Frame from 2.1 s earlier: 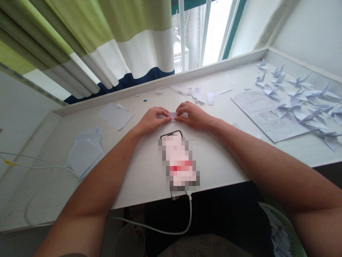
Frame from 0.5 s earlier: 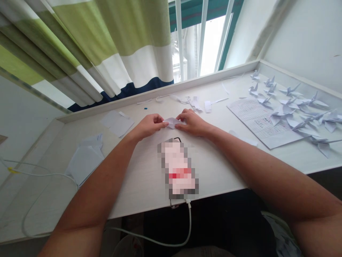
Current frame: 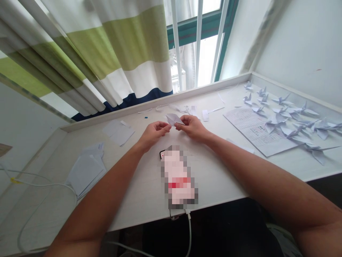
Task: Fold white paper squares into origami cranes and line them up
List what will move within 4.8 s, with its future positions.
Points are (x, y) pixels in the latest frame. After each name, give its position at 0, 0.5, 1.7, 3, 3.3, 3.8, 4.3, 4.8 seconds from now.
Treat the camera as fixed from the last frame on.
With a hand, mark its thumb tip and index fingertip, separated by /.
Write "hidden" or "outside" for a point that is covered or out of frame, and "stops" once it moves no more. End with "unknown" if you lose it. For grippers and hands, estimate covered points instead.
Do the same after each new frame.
partly folded white paper crane: (173, 119) (172, 128) (175, 133) (171, 128) (171, 130) (171, 130) (170, 133) (174, 134)
left hand: (173, 124)/(170, 126) (175, 126)/(174, 129) (180, 129)/(178, 134) (176, 133)/(173, 130) (178, 135)/(175, 133) (175, 135)/(174, 132) (173, 136)/(174, 129) (173, 136)/(173, 137)
right hand: (172, 124)/(177, 125) (173, 126)/(170, 117) (171, 123)/(174, 118) (175, 127)/(174, 121) (176, 130)/(174, 121) (178, 127)/(174, 119) (174, 135)/(173, 135) (176, 137)/(175, 139)

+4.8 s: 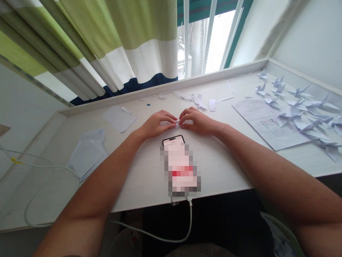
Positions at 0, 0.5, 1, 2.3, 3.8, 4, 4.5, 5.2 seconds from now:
left hand: (176, 126)/(177, 126) (175, 128)/(176, 129) (175, 129)/(173, 130) (179, 127)/(176, 119) (181, 119)/(179, 121) (182, 121)/(180, 120) (182, 119)/(179, 120) (183, 117)/(181, 119)
right hand: (180, 127)/(179, 128) (182, 124)/(181, 127) (183, 123)/(184, 125) (179, 119)/(180, 119) (179, 110)/(179, 116) stops

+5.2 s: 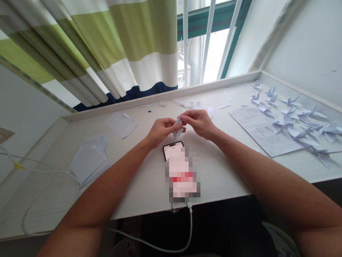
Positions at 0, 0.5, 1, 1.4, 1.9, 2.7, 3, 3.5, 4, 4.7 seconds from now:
left hand: (184, 124)/(181, 126) (185, 127)/(183, 124) (181, 120)/(184, 125) (183, 121)/(184, 126) (183, 122)/(186, 126) (186, 127)/(184, 128) (185, 126)/(184, 127) (181, 119)/(180, 121) (175, 114)/(176, 117) (176, 115)/(177, 117)
right hand: (179, 116)/(180, 122) (180, 116)/(180, 121) (180, 116)/(181, 122) (180, 119)/(180, 122) (180, 120)/(181, 121) (180, 119)/(181, 122) (180, 119)/(180, 121) (176, 123)/(179, 125) (174, 126)/(180, 130) (175, 127)/(181, 129)

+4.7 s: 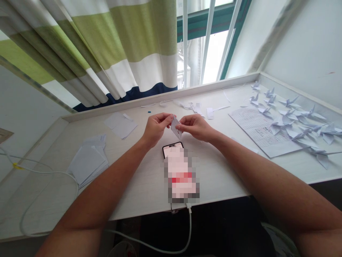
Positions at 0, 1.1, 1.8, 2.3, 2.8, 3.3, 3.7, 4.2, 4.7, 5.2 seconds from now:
partly folded white paper crane: (176, 127) (175, 127) (175, 128) (175, 127) (175, 129) (173, 124) (173, 119) stops
left hand: (175, 115)/(176, 117) (174, 113)/(175, 119) (174, 114)/(176, 118) (169, 109)/(175, 117) (177, 116)/(178, 120) (172, 110)/(173, 114) (176, 112)/(176, 118) (175, 114)/(174, 123) (174, 112)/(173, 122) (173, 111)/(173, 119)
right hand: (174, 128)/(180, 130) (174, 129)/(178, 129) (174, 128)/(178, 129) (174, 129)/(178, 130) (174, 128)/(178, 130) (174, 127)/(176, 128) (175, 122)/(178, 126) (171, 127)/(175, 132) (171, 128)/(175, 134) (171, 131)/(178, 137)

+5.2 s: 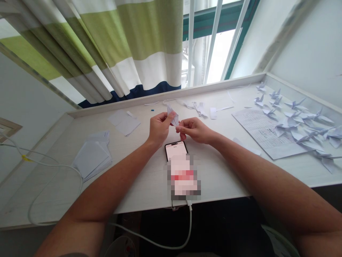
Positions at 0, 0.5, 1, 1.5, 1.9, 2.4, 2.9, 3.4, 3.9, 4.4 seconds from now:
partly folded white paper crane: (174, 118) (181, 116) (178, 121) (180, 128) stops
left hand: (176, 109)/(176, 117) (183, 112)/(181, 115) (169, 119)/(169, 111) (175, 130)/(179, 132) (177, 130)/(179, 133) stops
right hand: (174, 128)/(181, 135) (179, 124)/(184, 133) (184, 119)/(189, 126) (183, 124)/(180, 125) (181, 130)/(177, 132) (182, 128)/(179, 130) (181, 128)/(179, 129) (182, 128)/(179, 130) (183, 128)/(180, 131) (183, 128)/(182, 131)

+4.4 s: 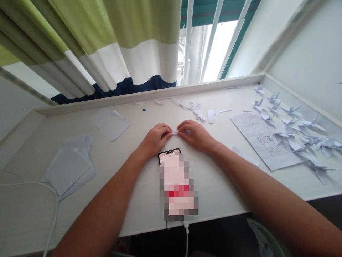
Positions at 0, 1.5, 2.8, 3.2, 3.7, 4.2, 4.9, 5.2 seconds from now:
left hand: (172, 133)/(172, 136) (170, 137)/(176, 138) (172, 132)/(173, 130) (150, 126)/(157, 128) (156, 131)/(166, 123) (165, 136)/(170, 136) (160, 128)/(168, 127) (169, 135)/(174, 132)
right hand: (179, 132)/(178, 136) (180, 131)/(177, 130) (181, 132)/(174, 129) (180, 131)/(175, 131) (180, 131)/(175, 131) (180, 131)/(176, 132) (176, 133)/(172, 134) (177, 134)/(173, 133)

